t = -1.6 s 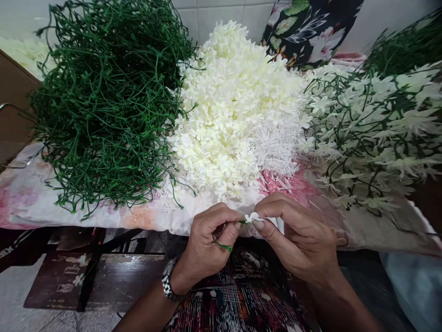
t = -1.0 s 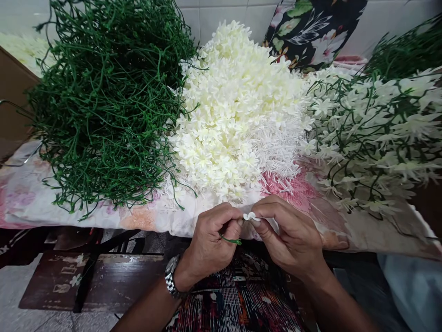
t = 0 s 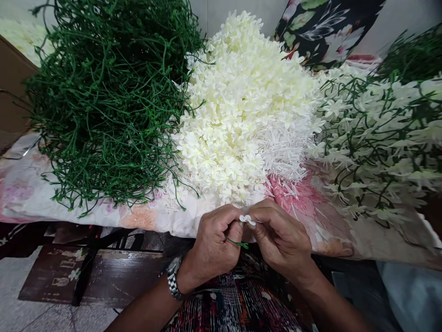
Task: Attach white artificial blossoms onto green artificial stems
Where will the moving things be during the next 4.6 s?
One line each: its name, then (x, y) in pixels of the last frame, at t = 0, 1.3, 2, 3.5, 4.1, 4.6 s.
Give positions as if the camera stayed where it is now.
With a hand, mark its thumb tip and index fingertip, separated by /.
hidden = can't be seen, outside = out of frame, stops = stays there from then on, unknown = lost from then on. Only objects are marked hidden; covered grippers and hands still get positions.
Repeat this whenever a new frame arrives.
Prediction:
green forked stem: (236, 243) (238, 246) (241, 245) (228, 231) (220, 227) (230, 208)
white blossom: (247, 219) (256, 229) (252, 224) (251, 274) (228, 272) (241, 255)
left hand: (241, 219)/(247, 233) (242, 225)/(250, 237) (245, 225)/(252, 235) (234, 207)/(237, 220) (230, 205)/(237, 198) (235, 195)/(240, 205)
right hand: (252, 220)/(247, 226) (267, 228)/(263, 237) (259, 223)/(256, 230) (309, 197)/(296, 198) (285, 198)/(279, 206) (289, 208)/(283, 212)

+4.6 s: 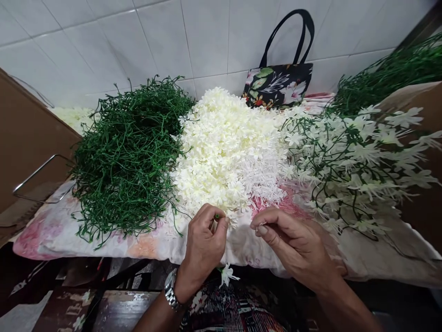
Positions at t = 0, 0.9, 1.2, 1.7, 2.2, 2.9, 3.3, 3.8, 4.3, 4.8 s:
green forked stem: (216, 231) (205, 233) (207, 237) (210, 243) (212, 245) (201, 241) (190, 236) (199, 229) (209, 232) (213, 233)
white blossom: (227, 274) (217, 291) (222, 290) (216, 308) (214, 310) (201, 312) (187, 306) (192, 302) (193, 304) (195, 305)
white blossom: hidden (226, 226) (226, 226) (240, 237) (241, 240) (220, 234) (204, 231) (213, 229) (226, 231) (229, 233)
left hand: (221, 218)/(224, 227) (220, 219)/(219, 227) (220, 225)/(221, 234) (222, 232)/(229, 233) (223, 236)/(229, 242) (217, 238)/(212, 244) (207, 231)/(202, 236) (215, 229)/(209, 236) (230, 232)/(220, 239) (232, 237)/(224, 245)
right hand: (260, 226)/(256, 230) (252, 221)/(243, 224) (242, 234)/(239, 218) (242, 235)/(245, 244) (244, 232)/(253, 251) (230, 211)/(227, 200) (276, 214)/(266, 211) (255, 220)/(255, 229) (236, 231)/(237, 236) (238, 232)/(238, 236)

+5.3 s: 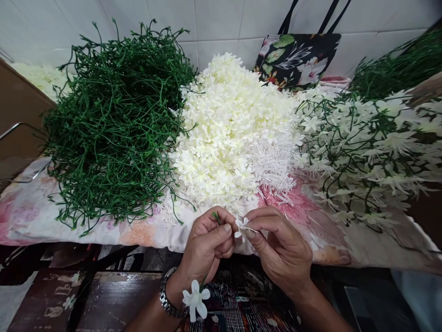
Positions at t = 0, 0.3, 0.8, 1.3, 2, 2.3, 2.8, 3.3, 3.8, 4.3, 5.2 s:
green forked stem: (217, 222) (215, 224) (208, 230) (222, 230) (229, 238) (228, 239) (233, 234) (232, 232) (230, 234) (237, 238) (237, 238)
white blossom: (196, 299) (196, 301) (208, 315) (223, 313) (219, 305) (222, 301) (226, 300) (232, 297) (220, 303) (226, 301) (232, 300)
thin white stamen: (251, 230) (247, 236) (244, 235) hidden hidden hidden hidden hidden (253, 233) hidden hidden
left hand: (237, 223)/(233, 231) (246, 230)/(232, 231) (236, 233)/(231, 233) (225, 225)/(236, 230) (234, 232)/(238, 242) (233, 232)/(241, 245) (231, 231)/(236, 246) (232, 230)/(237, 247) (232, 232)/(239, 241) (232, 236)/(242, 248) (231, 235)/(240, 249)
right hand: (248, 228)/(247, 230) (246, 234)/(243, 237) (236, 248)/(234, 226) (254, 226)/(254, 233) (252, 229)/(252, 239) (248, 227)/(249, 237) (245, 225)/(249, 236) (243, 226)/(246, 237) (257, 237)/(254, 227) (251, 235)/(249, 243) (252, 234)/(245, 244)

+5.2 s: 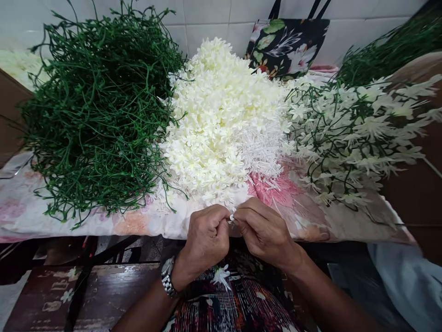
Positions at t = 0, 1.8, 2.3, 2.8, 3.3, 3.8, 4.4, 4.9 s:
white blossom: hidden hidden hidden (206, 201) (214, 212) (211, 202) (215, 205) (218, 207)
right hand: (241, 217)/(235, 227) outside (327, 157)/(314, 152) (227, 204)/(219, 199) (224, 214)/(211, 212) (279, 188)/(272, 191) (276, 187)/(270, 192) (282, 188)/(280, 189)

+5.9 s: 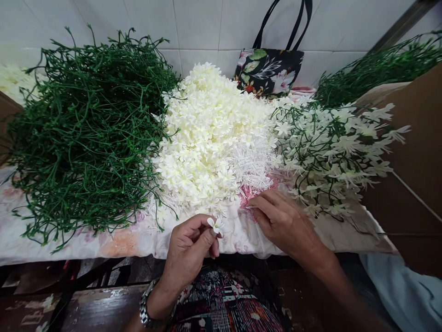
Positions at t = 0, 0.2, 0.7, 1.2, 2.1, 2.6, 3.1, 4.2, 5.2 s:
white blossom: (215, 225) (214, 225) (224, 228) (225, 235) (225, 237) (221, 236) (219, 239) (222, 238) (228, 228)
thin white stamen: (252, 214) (248, 217) (237, 229) (232, 236) hidden hidden hidden (228, 238) (234, 228)
left hand: (220, 229)/(217, 231) (219, 229)/(216, 230) (229, 229)/(234, 232) (220, 235)/(233, 236) (221, 237)/(227, 240) (222, 236)/(226, 245) (218, 237)/(222, 244) (219, 236)/(224, 244) (150, 208)/(162, 206)
right hand: (257, 207)/(253, 210) (256, 208)/(250, 214) (247, 230)/(241, 229) (239, 236)/(229, 237) (235, 240)/(225, 243) (232, 240)/(222, 247) (230, 241)/(223, 242) (229, 238)/(221, 239) (236, 229)/(235, 231)

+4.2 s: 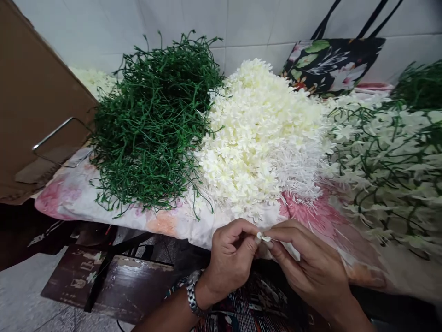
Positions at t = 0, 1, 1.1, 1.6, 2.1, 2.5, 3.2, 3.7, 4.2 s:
white blossom: (262, 238) (269, 229) (270, 228) (269, 237) (261, 231) (255, 231) (255, 229) stops
thin white stamen: (271, 239) (276, 230) (277, 229) (280, 237) (270, 232) (265, 232) (267, 230) stops
green forked stem: (198, 196) (202, 196) (207, 199) (247, 235) (247, 240) (246, 240) (249, 237) (248, 233) (247, 232)
left hand: (259, 235)/(264, 244) (193, 195)/(204, 195) (200, 198)/(211, 200) (247, 226)/(260, 232) (250, 231)/(255, 238) (250, 230)/(254, 239) (248, 227)/(253, 242) (248, 229)/(252, 244) (247, 227)/(253, 239)
right hand: (271, 239)/(263, 238) (279, 232)/(276, 234) (279, 231)/(276, 233) (276, 238)/(275, 242) (268, 233)/(268, 240) (266, 233)/(262, 237) (260, 229)/(259, 233) stops

